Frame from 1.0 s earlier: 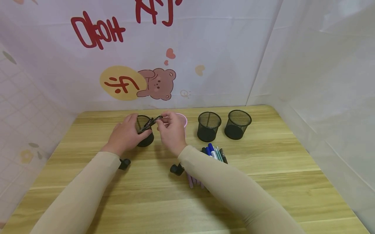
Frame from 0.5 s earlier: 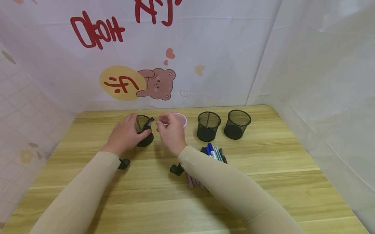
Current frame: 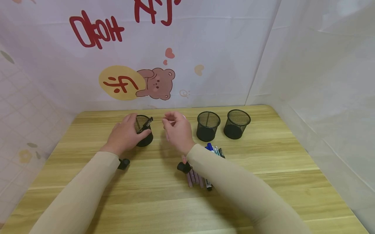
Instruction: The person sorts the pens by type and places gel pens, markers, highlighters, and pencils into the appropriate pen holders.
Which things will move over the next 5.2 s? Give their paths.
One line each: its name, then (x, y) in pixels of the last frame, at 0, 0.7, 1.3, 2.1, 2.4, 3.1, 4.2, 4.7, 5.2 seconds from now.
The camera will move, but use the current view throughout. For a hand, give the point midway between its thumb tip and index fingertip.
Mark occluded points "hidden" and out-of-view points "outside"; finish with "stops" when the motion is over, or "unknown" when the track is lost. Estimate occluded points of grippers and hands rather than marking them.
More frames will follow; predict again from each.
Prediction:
black gel pen: (222, 153) (222, 153) (222, 153) (228, 168) (228, 168) (229, 169) (233, 167) stops
right hand: (163, 117) (198, 131) (220, 146) (221, 153) (221, 153) (222, 153) (223, 152) (223, 152) (224, 149)

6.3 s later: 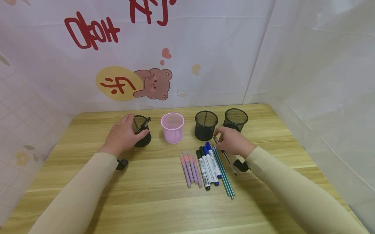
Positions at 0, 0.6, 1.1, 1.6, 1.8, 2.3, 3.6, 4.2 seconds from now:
black gel pen: (226, 156) (219, 150) (211, 144) (202, 137) (198, 134) (188, 125) (155, 117) (151, 120)
right hand: (217, 141) (212, 135) (208, 129) (203, 122) (202, 119) (195, 112) (165, 107) (160, 111)

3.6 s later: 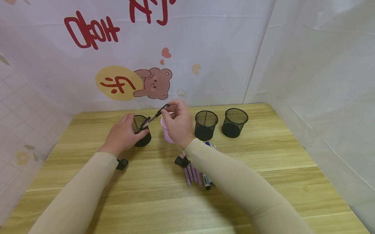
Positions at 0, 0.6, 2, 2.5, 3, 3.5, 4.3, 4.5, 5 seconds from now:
black gel pen: (155, 117) (150, 120) (143, 123) stops
left hand: (140, 123) (141, 123) (141, 123) (140, 122) (141, 121) (141, 118) (179, 122) stops
right hand: (165, 107) (159, 111) (154, 119) (165, 118) (193, 125) (214, 138) (215, 146) stops

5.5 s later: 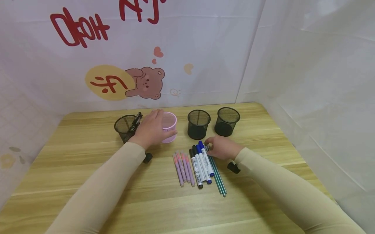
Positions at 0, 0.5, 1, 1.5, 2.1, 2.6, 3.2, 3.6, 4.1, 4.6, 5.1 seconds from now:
green pencil: (217, 168) (218, 169) (219, 172) (221, 172) (222, 172) (226, 168) (219, 152) (210, 143) (203, 130) (200, 111) (190, 111)
right hand: (207, 150) (210, 149) (210, 151) (212, 150) (215, 150) (213, 146) (211, 130) (211, 121) (211, 109) (216, 98) (205, 100)

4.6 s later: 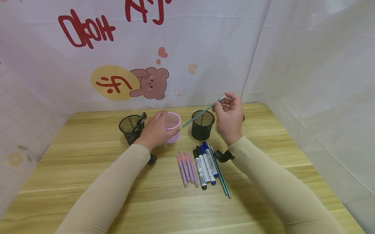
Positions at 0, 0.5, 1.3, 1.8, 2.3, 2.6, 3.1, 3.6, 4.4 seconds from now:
green pencil: (204, 112) (194, 111) (184, 119) (180, 121) stops
right hand: (221, 98) (210, 100) (196, 109) (191, 113) (187, 115) (187, 116) (192, 116) (199, 125) (211, 150)

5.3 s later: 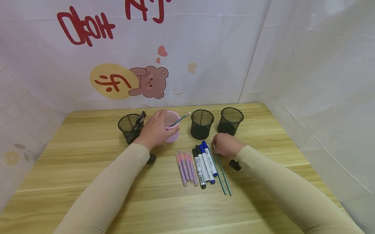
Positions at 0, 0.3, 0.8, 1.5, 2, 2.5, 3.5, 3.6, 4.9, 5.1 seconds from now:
green pencil: (223, 170) (224, 169) (225, 169) (226, 169) (225, 165) (224, 159) (213, 144) (212, 141) (202, 115) (201, 112)
right hand: (215, 148) (217, 148) (217, 148) (217, 148) (215, 144) (214, 136) (214, 121) (214, 119) (218, 101) (219, 100)

